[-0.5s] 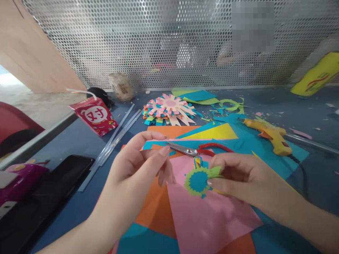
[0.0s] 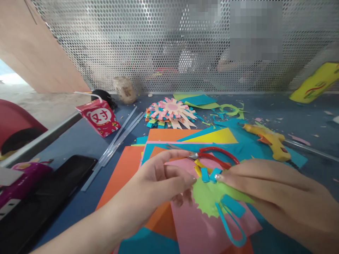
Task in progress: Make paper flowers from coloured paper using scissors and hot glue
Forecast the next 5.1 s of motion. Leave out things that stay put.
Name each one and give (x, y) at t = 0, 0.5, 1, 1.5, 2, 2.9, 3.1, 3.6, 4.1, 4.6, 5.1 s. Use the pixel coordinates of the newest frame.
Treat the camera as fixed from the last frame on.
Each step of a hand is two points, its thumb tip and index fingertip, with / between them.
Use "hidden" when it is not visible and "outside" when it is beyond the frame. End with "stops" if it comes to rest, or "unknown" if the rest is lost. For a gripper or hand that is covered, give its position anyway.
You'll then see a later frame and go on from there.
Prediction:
green and blue paper flower: (206, 190) (212, 199) (201, 164) (204, 168) (206, 173) (208, 177) (208, 178) (208, 178) (203, 170) (198, 168) (199, 169)
left hand: (196, 175)/(193, 158) (199, 185)/(195, 154) (187, 163)/(174, 142) (192, 171)/(176, 152) (198, 178)/(181, 157) (199, 184)/(184, 164) (198, 183)/(185, 164) (201, 185)/(187, 165) (195, 175)/(182, 158) (191, 165)/(179, 154) (191, 166)/(180, 156)

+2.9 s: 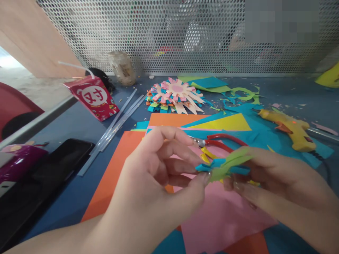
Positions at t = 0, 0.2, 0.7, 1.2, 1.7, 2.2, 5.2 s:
green and blue paper flower: (222, 167) (223, 168) (223, 168) (215, 158) (208, 156) (209, 157) (208, 162)
left hand: (211, 174)/(192, 149) (210, 173)/(194, 150) (214, 176)/(196, 152) (206, 163)/(188, 143) (200, 152)/(185, 140) (199, 153)/(186, 142) (198, 156)/(188, 153)
right hand: (228, 176)/(215, 168) (225, 176)/(214, 163) (226, 177)/(215, 169) (239, 165)/(225, 153) (235, 159)/(232, 170) (233, 161)/(236, 178) (228, 177)/(229, 151)

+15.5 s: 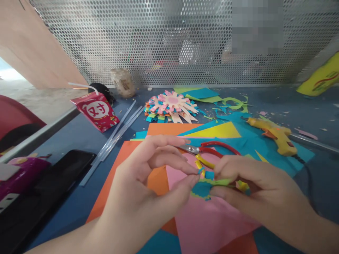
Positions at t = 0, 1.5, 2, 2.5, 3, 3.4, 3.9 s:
green and blue paper flower: (206, 186) (210, 188) (209, 188) (203, 192) (226, 149) (226, 140) (218, 154)
small blue paper strip: hidden hidden hidden hidden (170, 154) (166, 146) hidden
left hand: (192, 174)/(190, 148) (202, 182)/(197, 141) (194, 182)/(197, 148) (194, 168)/(184, 139) (167, 141)/(165, 129) (173, 151)/(175, 133) (173, 148)/(181, 133)
right hand: (208, 185)/(228, 196) (211, 190)/(226, 199) (211, 190)/(231, 201) (208, 188)/(225, 199) (233, 149)/(238, 155) (236, 137)/(240, 147) (227, 149)/(235, 160)

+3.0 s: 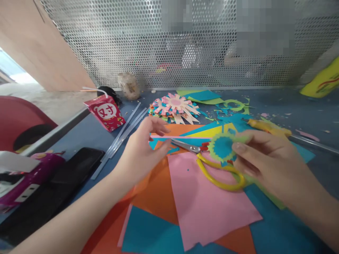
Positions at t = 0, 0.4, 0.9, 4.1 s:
green and blue paper flower: (224, 147) (224, 139) (216, 151) (228, 161)
small blue paper strip: (173, 151) (169, 144) hidden hidden
left hand: (171, 139)/(169, 129) (175, 149)/(177, 133) (176, 146)/(184, 133) (195, 211)/(183, 203)
right hand: (230, 146)/(235, 152) (232, 135)/(237, 145) (224, 146)/(232, 157) (263, 168)/(241, 159)

